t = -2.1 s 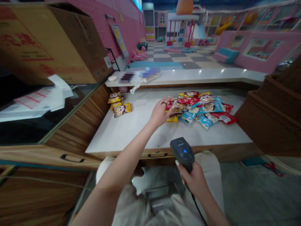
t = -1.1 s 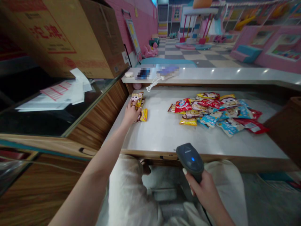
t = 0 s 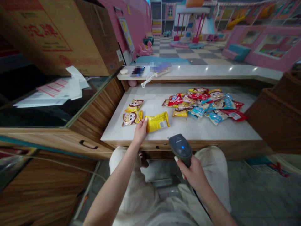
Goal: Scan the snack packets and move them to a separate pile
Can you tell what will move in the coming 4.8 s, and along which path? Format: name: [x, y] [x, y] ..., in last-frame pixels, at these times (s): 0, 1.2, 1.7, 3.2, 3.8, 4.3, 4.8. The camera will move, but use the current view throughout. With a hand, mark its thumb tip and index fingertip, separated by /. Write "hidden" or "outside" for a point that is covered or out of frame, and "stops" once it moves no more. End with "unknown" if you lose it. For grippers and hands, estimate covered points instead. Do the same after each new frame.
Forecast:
gray barcode scanner: [181, 148] [184, 148] [186, 148] [173, 148] [168, 148] [177, 148] [186, 147]
yellow snack packet: [157, 122] [165, 108] [174, 111] [170, 113] stops
yellow snack packet: [132, 118] [132, 118] [132, 118] [153, 121] [153, 121] [156, 114] [174, 103]
left hand: [149, 117]/[151, 121] [159, 116]/[160, 112] [177, 117]/[178, 110] [148, 116]/[151, 114] [149, 115]/[153, 114] [156, 111]/[155, 108] [179, 111]/[176, 98]
right hand: [176, 158]/[176, 161] [179, 159]/[180, 162] [181, 158]/[181, 160] [171, 158]/[171, 160] [166, 159]/[164, 158] [174, 160]/[173, 159] [180, 156]/[181, 161]

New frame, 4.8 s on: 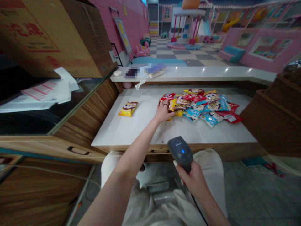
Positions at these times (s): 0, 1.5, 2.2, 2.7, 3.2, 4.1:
gray barcode scanner: [181, 152] [173, 152] [171, 149] [172, 150] [184, 151] [179, 165]
yellow snack packet: [169, 105] [157, 111] stops
yellow snack packet: [128, 109] [150, 124] [152, 125] [152, 126] [165, 102] [164, 110]
left hand: [174, 114]/[171, 99] [147, 125]/[150, 123] [149, 125]/[149, 123] [149, 125]/[149, 123] [167, 107]/[165, 100] [153, 127]/[153, 131]
right hand: [175, 162]/[176, 167] [168, 165]/[169, 165] [167, 162]/[169, 164] [168, 163]/[169, 164] [179, 162]/[179, 164] [174, 177]/[175, 176]

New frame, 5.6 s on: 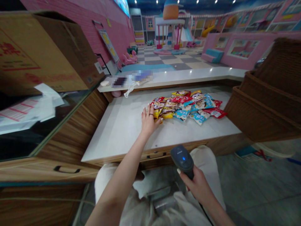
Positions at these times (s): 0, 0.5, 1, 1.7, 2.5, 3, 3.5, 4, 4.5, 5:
gray barcode scanner: [182, 159] [183, 161] [174, 159] [164, 154] [170, 157] [173, 156] [176, 154] [168, 157] [156, 155] [156, 153]
yellow snack packet: [146, 116] [146, 116] [146, 116] [146, 116] [146, 116] [146, 116] [152, 112] [141, 130] stops
yellow snack packet: [157, 109] [149, 107] [147, 130] [147, 133] [122, 120] [108, 122] [106, 125] stops
left hand: [159, 119]/[153, 105] [149, 112]/[147, 106] [139, 127]/[140, 130] [140, 128]/[140, 133] [119, 123]/[119, 120] [122, 126]/[113, 118] [148, 119]/[151, 110] [140, 128]/[140, 125] stops
right hand: [180, 172]/[180, 172] [180, 173]/[182, 175] [170, 171]/[173, 170] [161, 168]/[161, 166] [166, 170]/[168, 170] [168, 167]/[170, 169] [172, 167]/[173, 168] [166, 170]/[165, 167] [154, 167]/[155, 167] [153, 166]/[155, 166]

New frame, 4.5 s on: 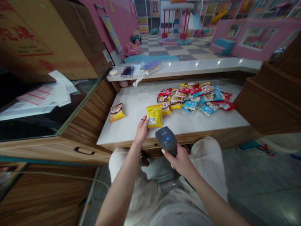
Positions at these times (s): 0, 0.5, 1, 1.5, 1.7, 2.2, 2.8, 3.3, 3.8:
gray barcode scanner: [166, 140] [166, 139] [171, 141] [174, 141] [176, 141] [176, 142] [179, 141] [176, 140] [176, 138]
yellow snack packet: [165, 109] [165, 109] [165, 109] [165, 109] [165, 109] [164, 109] [157, 111] [155, 114] [156, 115]
yellow snack packet: [154, 116] [155, 116] [132, 107] [117, 105] [118, 101] stops
yellow snack packet: [117, 112] [117, 112] [117, 112] [110, 112] [110, 106] stops
left hand: [149, 117]/[149, 114] [150, 118]/[150, 114] [128, 108]/[128, 106] [125, 114]/[114, 105] [125, 109]/[115, 100] [165, 118]/[162, 105] [156, 113]/[155, 110] [152, 114]/[153, 111] [153, 115]/[153, 113]
right hand: [165, 150]/[165, 151] [164, 149]/[166, 150] [168, 152]/[169, 153] [170, 152]/[170, 153] [172, 151]/[173, 153] [172, 152]/[173, 152] [175, 151]/[176, 153] [174, 151]/[176, 153] [172, 149]/[175, 152]

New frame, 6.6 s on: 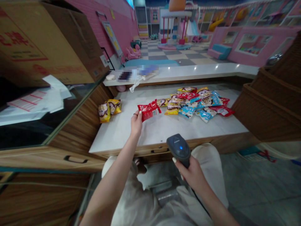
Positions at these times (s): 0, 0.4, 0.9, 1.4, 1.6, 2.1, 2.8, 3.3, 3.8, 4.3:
gray barcode scanner: [179, 149] [173, 150] [172, 151] [176, 151] [176, 150] [178, 148] [177, 148] [177, 149] [172, 150] hidden
red snack packet: hidden [157, 125] [157, 125] [147, 118] [132, 112] [128, 107] stops
yellow snack packet: [163, 102] [163, 102] [163, 102] [163, 102] [163, 102] [163, 102] [162, 103] [151, 112] [151, 122] [150, 122]
right hand: [174, 160]/[177, 164] [170, 161]/[171, 161] [168, 162]/[171, 163] [171, 161]/[174, 164] [171, 161]/[174, 164] [173, 157]/[175, 160] unknown

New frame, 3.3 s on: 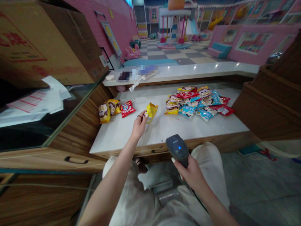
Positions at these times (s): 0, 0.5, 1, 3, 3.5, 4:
yellow snack packet: [151, 112] [151, 122] [151, 122] [125, 108] stops
yellow snack packet: [175, 99] [175, 99] [175, 99] [175, 99] [173, 100] [155, 119]
left hand: [149, 115]/[149, 112] [151, 122]/[150, 119] [147, 119]/[150, 120] [171, 106]/[171, 95] [170, 106]/[172, 98] [150, 119]/[150, 118]

